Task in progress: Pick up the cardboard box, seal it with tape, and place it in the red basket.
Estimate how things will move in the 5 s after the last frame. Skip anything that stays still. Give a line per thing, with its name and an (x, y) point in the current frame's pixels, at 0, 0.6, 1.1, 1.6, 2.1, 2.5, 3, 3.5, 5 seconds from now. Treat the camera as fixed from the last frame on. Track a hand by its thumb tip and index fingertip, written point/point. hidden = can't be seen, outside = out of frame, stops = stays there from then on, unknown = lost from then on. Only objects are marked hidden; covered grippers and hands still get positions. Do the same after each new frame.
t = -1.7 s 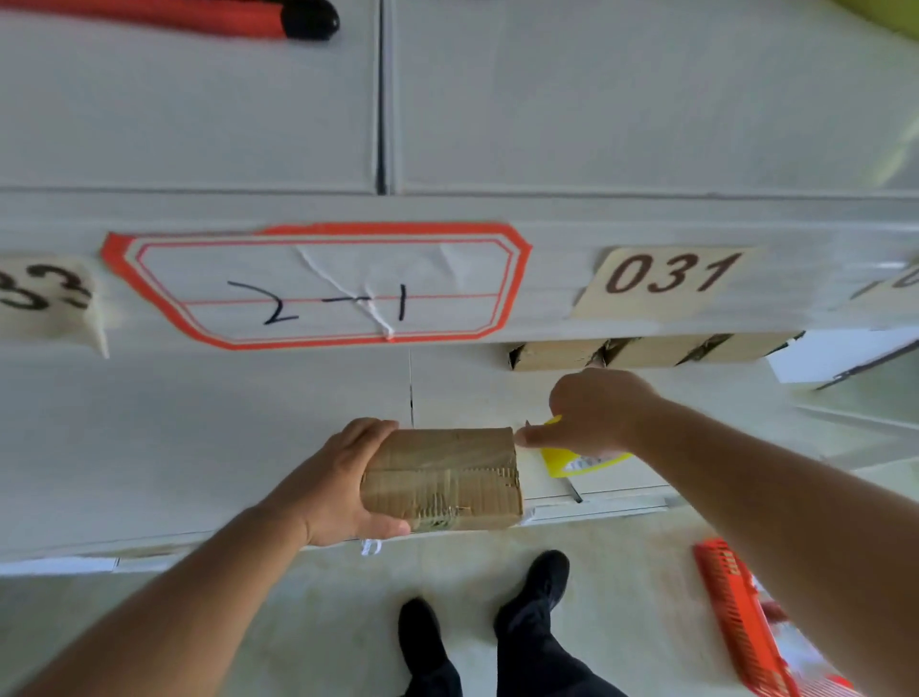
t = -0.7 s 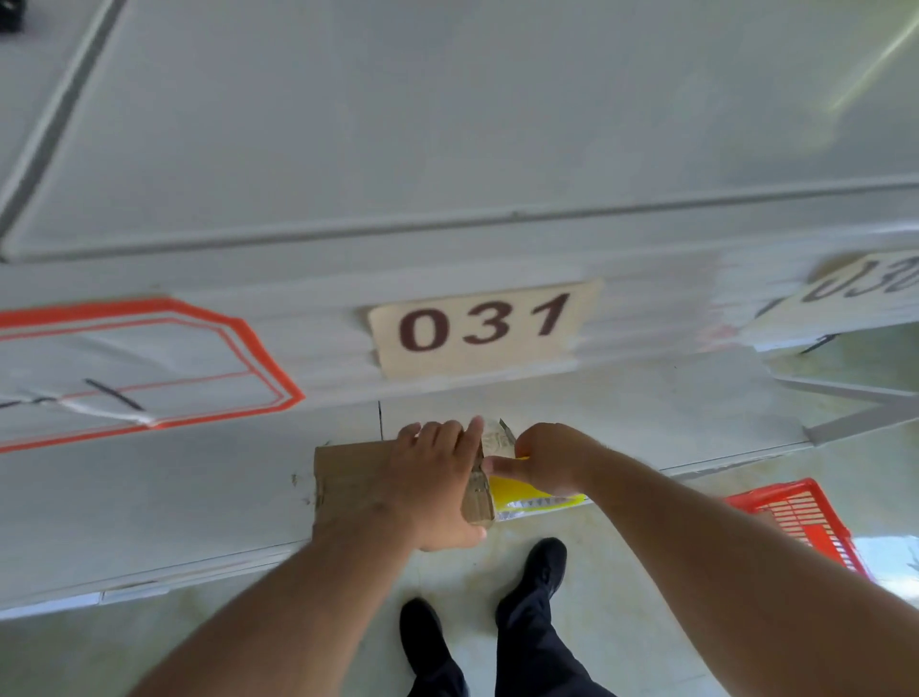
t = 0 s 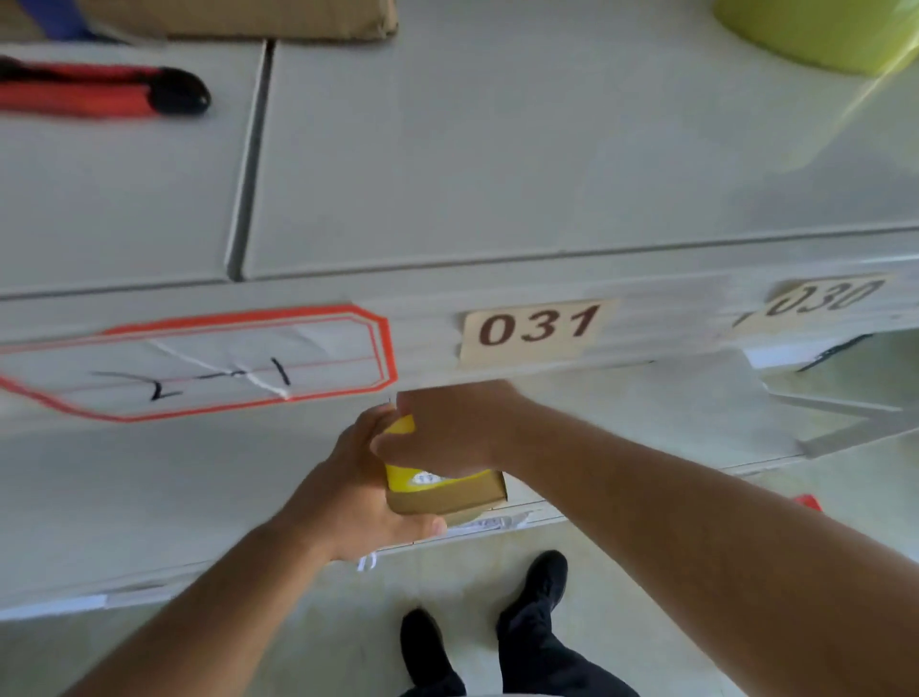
small cardboard box with shipping label: (448, 492) (428, 475) (438, 473) (444, 487) (415, 495) (426, 488) (447, 487) stops
yellow tape roll: (428, 460) (555, 444) (543, 473) (532, 454) (433, 442) (418, 445) (430, 448) (414, 445) (411, 452)
slim black and silver knife: (553, 481) (553, 481) (553, 481) (553, 481) (553, 481) (553, 481) (540, 452) (543, 394) (495, 454)
left hand: (437, 536)/(418, 420) (424, 536)/(393, 421) (441, 534)/(409, 410) (422, 497)/(435, 393) (381, 413)/(405, 442) (445, 380)/(441, 404) (470, 392)/(450, 408) (461, 404)/(450, 427) (467, 411)/(459, 431)
right hand: (375, 435)/(409, 429) (498, 430)/(549, 420) (489, 449)/(546, 456) (521, 422)/(513, 425) (432, 398)/(423, 428) (466, 389)/(440, 448) (547, 465)/(559, 457) (517, 414)/(526, 416) (497, 456)/(504, 481)

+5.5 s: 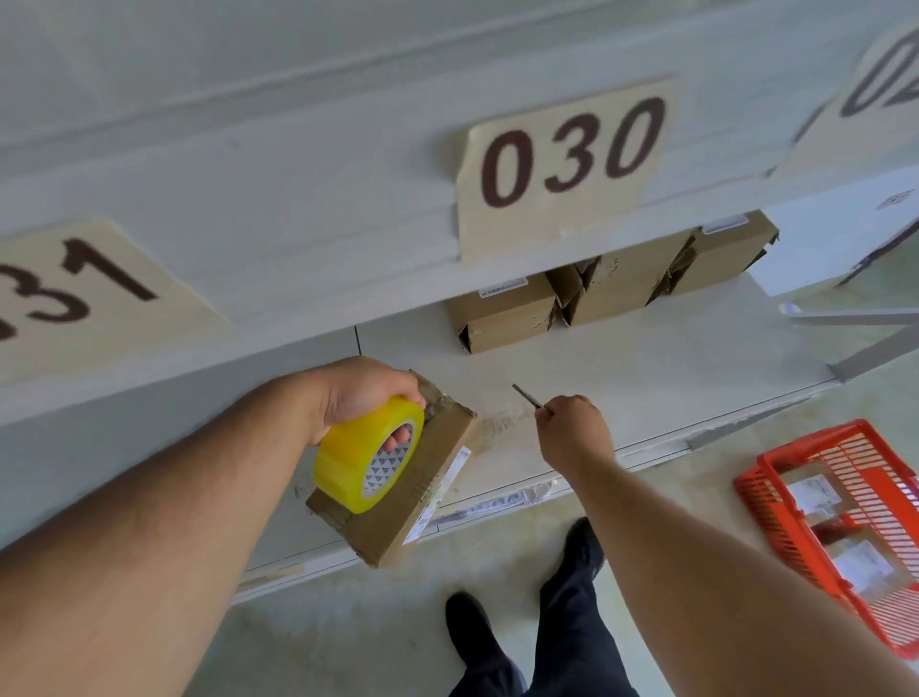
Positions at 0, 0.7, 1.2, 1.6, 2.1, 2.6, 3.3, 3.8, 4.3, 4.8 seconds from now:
small cardboard box with shipping label: (409, 484) (395, 505) (375, 481) (430, 431) (447, 401) stops
yellow tape roll: (369, 454) (375, 444) (263, 513) (282, 513) (495, 541) (596, 603) (561, 683) (591, 683) (586, 665) (558, 658)
slim black and silver knife: (528, 398) (550, 426) stops
left hand: (422, 398)/(417, 421) (411, 383)/(424, 395) (240, 439)/(246, 410) (240, 445)/(217, 410) (468, 452)/(438, 389) (581, 543)/(580, 489) (439, 551)/(437, 503) (536, 635)/(503, 516) (568, 589)/(538, 533) (525, 598)/(531, 607)
right hand: (546, 408)/(550, 420) (436, 385)/(435, 404) (395, 434)/(406, 406) (453, 500)/(411, 447) (490, 491)/(490, 413) (623, 571)/(557, 499) (575, 626)/(529, 635) (584, 600)/(536, 607) (586, 599)/(525, 575) (590, 637)/(543, 537)

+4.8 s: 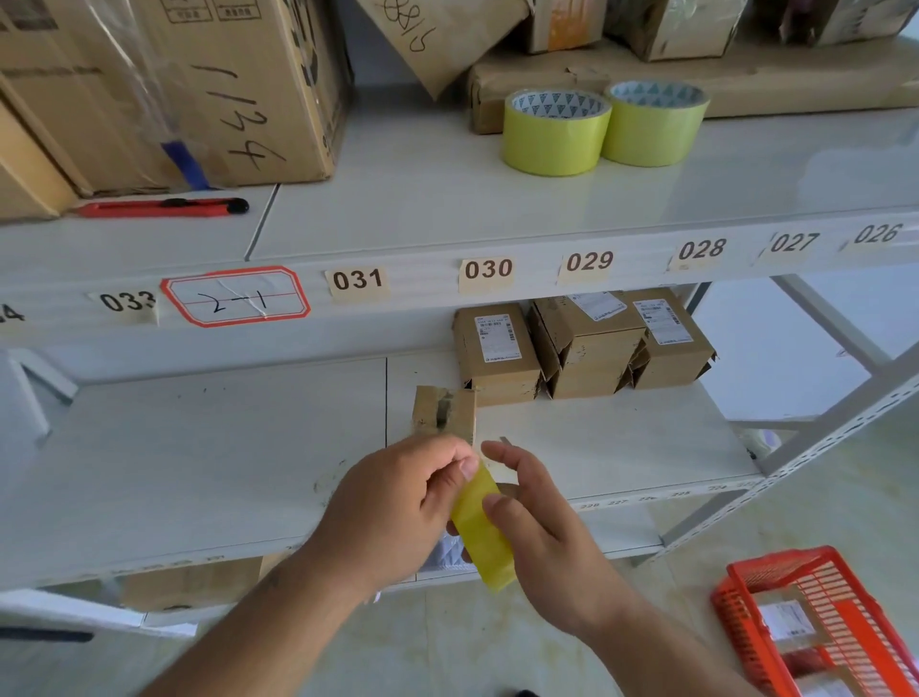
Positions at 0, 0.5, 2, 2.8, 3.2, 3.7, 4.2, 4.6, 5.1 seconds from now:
small cardboard box with shipping label: (445, 418) (445, 418) (430, 458) (422, 470) (424, 474) (423, 442) (423, 443) (428, 442) (409, 455)
yellow tape roll: (482, 526) (446, 500) (275, 494) stops
left hand: (467, 456)/(470, 470) (422, 446)/(458, 459) (409, 455)/(404, 457) (387, 460)/(391, 488) (389, 459)/(393, 490) (389, 466)/(403, 470) (390, 417)/(402, 440) (383, 417)/(402, 431) (386, 414)/(401, 453)
right hand: (497, 493)/(484, 450) (445, 470)/(447, 447) (434, 509)/(425, 519) (412, 459)/(445, 421) (418, 435)/(467, 404) (420, 439)/(421, 425) (375, 497)/(388, 456) (355, 477)/(393, 422) (390, 445)/(435, 410)

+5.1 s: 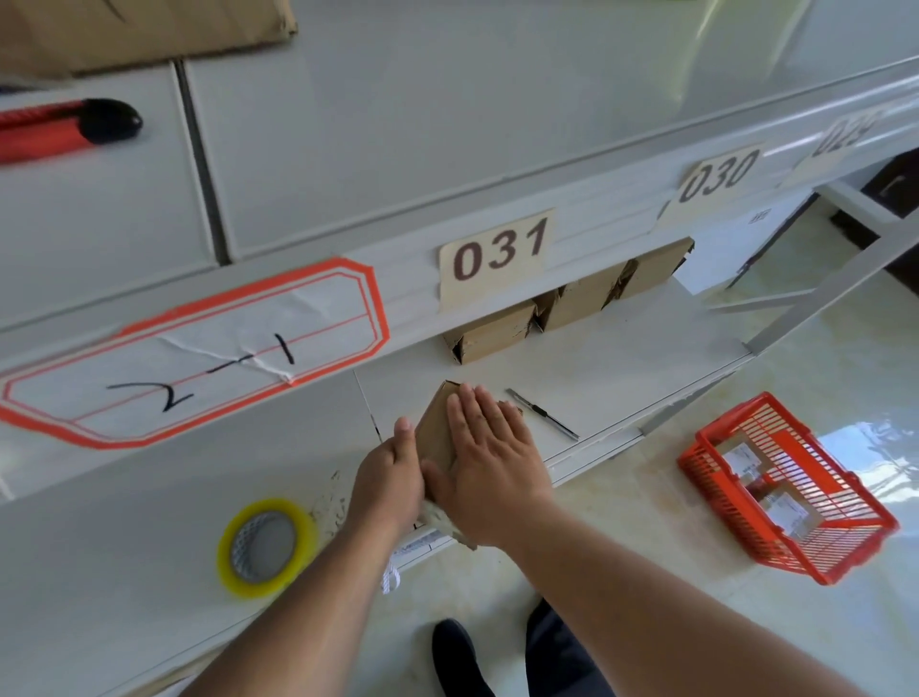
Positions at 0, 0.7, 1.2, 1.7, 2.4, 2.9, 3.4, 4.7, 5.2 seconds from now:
small cardboard box with shipping label: (448, 457) (459, 465) (472, 440) (494, 449) (482, 480) (480, 440) (476, 446) (657, 433) (839, 453)
left hand: (398, 414)/(424, 452) (429, 431)/(425, 472) (410, 458)/(435, 463) (438, 456)/(448, 480) (443, 456)/(454, 496) (433, 435)/(465, 445) (440, 437)/(452, 433) (652, 448)/(650, 424) outside/(909, 444)
right hand: (423, 454)/(456, 390) (487, 360)/(495, 401) (450, 486)/(457, 434) (467, 538)/(456, 489) (504, 404)/(520, 379) (509, 450)/(512, 423) (470, 479)/(466, 429) (772, 519)/(784, 462) outside

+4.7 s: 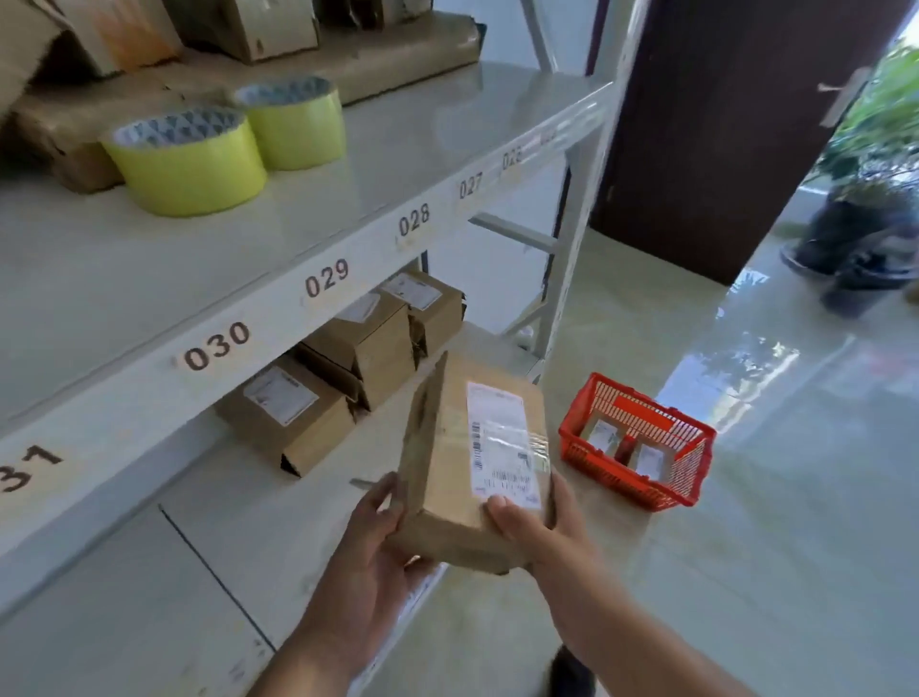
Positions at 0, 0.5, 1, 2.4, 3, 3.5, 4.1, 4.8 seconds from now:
small cardboard box with shipping label: (474, 463) (657, 389) (762, 451) (645, 402) (613, 423) stops
left hand: (413, 495)/(422, 471) (617, 409)/(595, 402) (795, 412)/(791, 398) (620, 405)/(625, 401) (590, 427)/(593, 423) (605, 400)/(599, 394) (655, 305)/(628, 301) (496, 416)/(460, 416)
right hand: (484, 514)/(513, 457) (683, 462)/(699, 404) (793, 489)/(753, 395) (660, 420)/(651, 418) (628, 440)/(621, 432) (651, 405)/(643, 409) (676, 272)/(664, 288) (546, 346)/(530, 359)

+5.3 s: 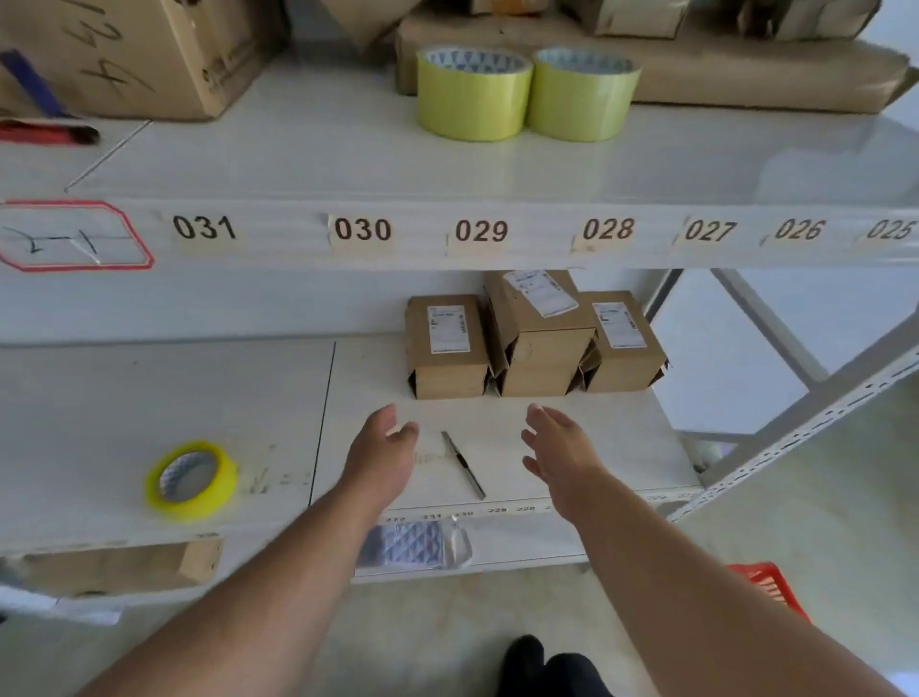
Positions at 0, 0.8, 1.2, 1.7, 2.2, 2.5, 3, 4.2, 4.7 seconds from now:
yellow tape roll: (191, 480) (191, 480) (191, 480) (191, 480) (191, 480) (191, 480) (191, 480) (190, 477) (248, 437)
small labeled cardboard box with torn patch: (447, 346) (445, 359) (378, 422) (372, 455) (355, 439) (318, 447) (345, 442) (329, 453) (329, 453)
left hand: (410, 418)/(394, 401) (425, 385)/(429, 369) (339, 488)/(348, 450) (331, 480)/(306, 480) (325, 496)/(342, 494) (296, 470)/(302, 475) (303, 494)/(312, 481) (185, 506)/(199, 485) (227, 442)/(240, 434)
right hand: (533, 411)/(521, 421) (470, 384)/(473, 373) (422, 471)/(406, 448) (424, 483)/(448, 474) (358, 470)/(371, 453) (344, 486)/(346, 465) (312, 503)/(333, 466) (404, 468)/(427, 464) (254, 441)/(259, 428)

